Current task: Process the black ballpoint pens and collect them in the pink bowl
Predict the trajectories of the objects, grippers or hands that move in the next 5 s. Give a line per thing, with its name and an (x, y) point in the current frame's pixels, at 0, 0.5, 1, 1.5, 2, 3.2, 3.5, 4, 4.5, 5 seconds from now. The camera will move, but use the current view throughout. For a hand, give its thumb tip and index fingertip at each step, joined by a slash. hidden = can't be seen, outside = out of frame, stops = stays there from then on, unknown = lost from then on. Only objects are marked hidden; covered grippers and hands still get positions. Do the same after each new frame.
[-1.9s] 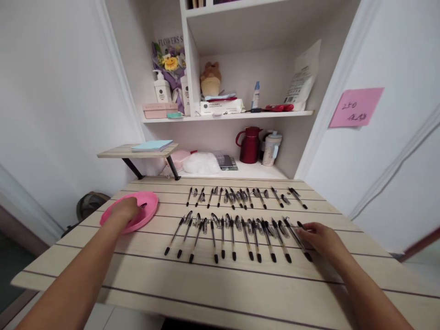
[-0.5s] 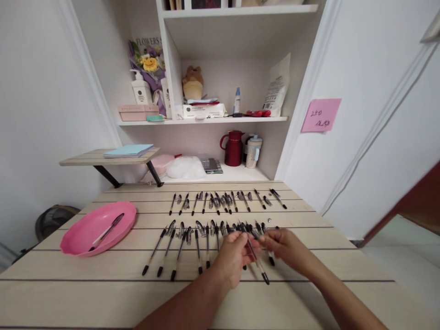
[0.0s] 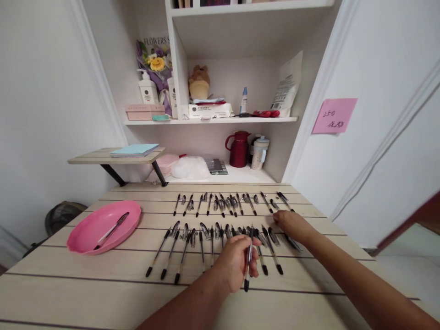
black ballpoint pen: (249, 259) (248, 260) (248, 256) (250, 254) (254, 245) stops
left hand: (252, 239)/(258, 243) (258, 242)/(262, 245) (258, 243)/(261, 246) (258, 244)/(259, 249) (259, 244)/(261, 251) (262, 247)/(264, 253) (261, 246)/(263, 254) (259, 247)/(262, 255) (258, 245)/(261, 246) (259, 245)/(263, 249)
right hand: (281, 224)/(278, 228) (267, 218)/(265, 214) (262, 224)/(258, 222) (261, 230)/(259, 229) (263, 231)/(258, 229) (264, 234)/(265, 234) (263, 234)/(263, 233) (261, 234)/(257, 230) (289, 227)/(296, 236) (262, 233)/(257, 232)

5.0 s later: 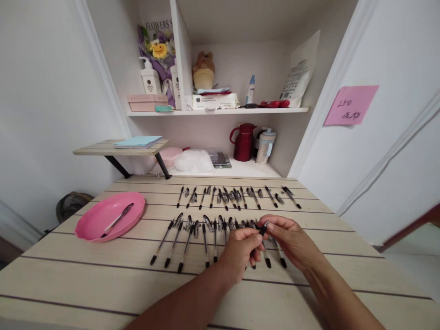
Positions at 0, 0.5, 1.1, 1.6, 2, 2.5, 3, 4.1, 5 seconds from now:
black ballpoint pen: (258, 238) (257, 240) (257, 240) (256, 241) (249, 230) (132, 192) (118, 214) (120, 220) (120, 220)
black ballpoint pen: (278, 248) (278, 248) (278, 248) (278, 248) (278, 248) (278, 248) (278, 248) (270, 235) (237, 250)
clear pen cap with black clip: (294, 233) (292, 231) (274, 215) (268, 223) (257, 214) (142, 183) (128, 208) stops
left hand: (264, 238)/(266, 242) (262, 238)/(266, 241) (263, 239)/(267, 242) (266, 242)/(262, 228) (256, 233)/(255, 223) (137, 196)/(140, 187) (123, 214)/(122, 216) (260, 233)/(259, 232) (250, 231)/(253, 232)
right hand: (266, 227)/(261, 225) (292, 231)/(299, 236) (273, 217)/(270, 209) (265, 225)/(264, 222) (286, 213)/(278, 210) (278, 229)/(280, 229) (279, 231)/(280, 232) (271, 243)/(280, 254) (267, 216)/(265, 218)

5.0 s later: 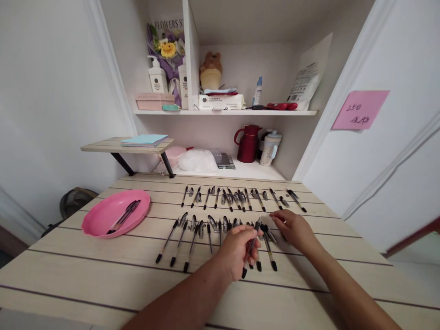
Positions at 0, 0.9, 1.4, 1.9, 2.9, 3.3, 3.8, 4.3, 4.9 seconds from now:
black ballpoint pen: (250, 251) (255, 248) (258, 240) (259, 241) (259, 242) (259, 242) (255, 252) stops
left hand: (258, 233)/(260, 233) (261, 236)/(263, 238) (262, 237)/(266, 239) (263, 238)/(267, 241) (265, 239)/(268, 242) (265, 238)/(267, 239) (262, 235)/(266, 237) (265, 238)/(268, 241) (263, 240)/(265, 238)
right hand: (273, 218)/(270, 220) (267, 221)/(265, 225) (269, 222)/(262, 220) (269, 224)/(263, 223) (270, 226)/(269, 226) (269, 228)/(267, 229) (285, 219)/(290, 227) (267, 224)/(264, 227) (284, 230)/(291, 236)

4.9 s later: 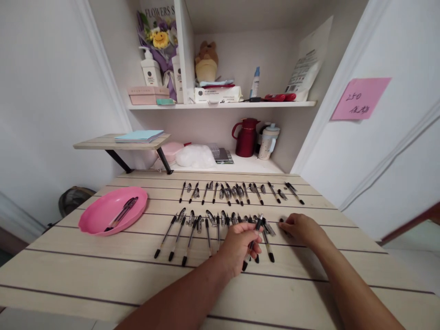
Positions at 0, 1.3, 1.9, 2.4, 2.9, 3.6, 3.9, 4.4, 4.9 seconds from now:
black ballpoint pen: (252, 244) (255, 238) (250, 221) (130, 189) (130, 199) (129, 213) stops
clear pen cap with black clip: (283, 223) (264, 216) (255, 205) (140, 183) (139, 192) (138, 204) stops
left hand: (260, 233)/(263, 231) (264, 235)/(265, 230) (257, 224)/(255, 217) (151, 182)/(145, 178) (163, 189)/(158, 184) (264, 238)/(264, 225) (267, 238)/(267, 237) (262, 241)/(263, 243) (261, 240)/(264, 243)
right hand: (282, 223)/(289, 228) (264, 216)/(264, 218) (287, 202)/(276, 204) (271, 223)/(271, 225) (271, 236)/(268, 234) (280, 220)/(279, 220) (281, 211)/(279, 207) (277, 211)/(275, 209) (273, 214)/(274, 218)

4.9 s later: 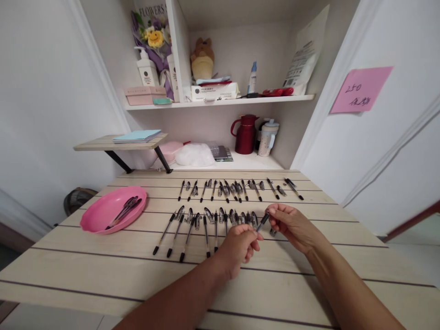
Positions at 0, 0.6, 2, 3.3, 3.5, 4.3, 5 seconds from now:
black ballpoint pen: (256, 231) (255, 230) (255, 229) (251, 229) (252, 229) (248, 222) (245, 221)
clear pen cap with black clip: (274, 231) (274, 231) (274, 231) (274, 231) (274, 231) (275, 202) (258, 203)
left hand: (256, 236)/(259, 239) (257, 233)/(256, 238) (259, 235)/(257, 235) (258, 232)/(254, 233) (258, 231)/(254, 234) (252, 226)/(250, 230) (248, 226)/(248, 227)
right hand: (268, 210)/(269, 214) (268, 208)/(267, 213) (269, 210)/(268, 211) (265, 210)/(263, 209) (270, 207)/(263, 205) (281, 200)/(277, 199) (257, 203)/(255, 199)

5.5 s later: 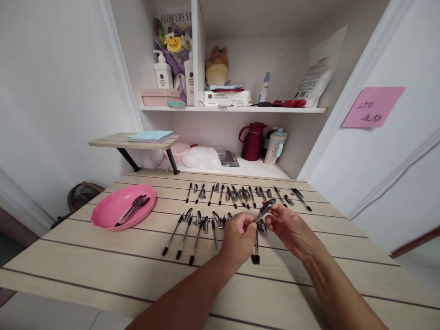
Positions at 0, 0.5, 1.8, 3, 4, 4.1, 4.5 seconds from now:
black ballpoint pen: (255, 221) (149, 185) (135, 206) stops
black ballpoint pen: (257, 246) (257, 246) (263, 248) (259, 235) (259, 228) stops
clear pen cap with black clip: (267, 206) (161, 173) (143, 199) stops
left hand: (253, 226)/(256, 228) (150, 188)/(151, 186) (269, 243)/(257, 238) (264, 237)/(263, 235) (262, 235)/(260, 230) (261, 235)/(259, 230) (262, 235)/(262, 232)
right hand: (278, 208)/(267, 205) (260, 224)/(262, 223) (271, 224)/(266, 223) (276, 210)/(274, 207) (269, 214)/(266, 214) (268, 214)/(265, 215) (276, 211)/(264, 207)

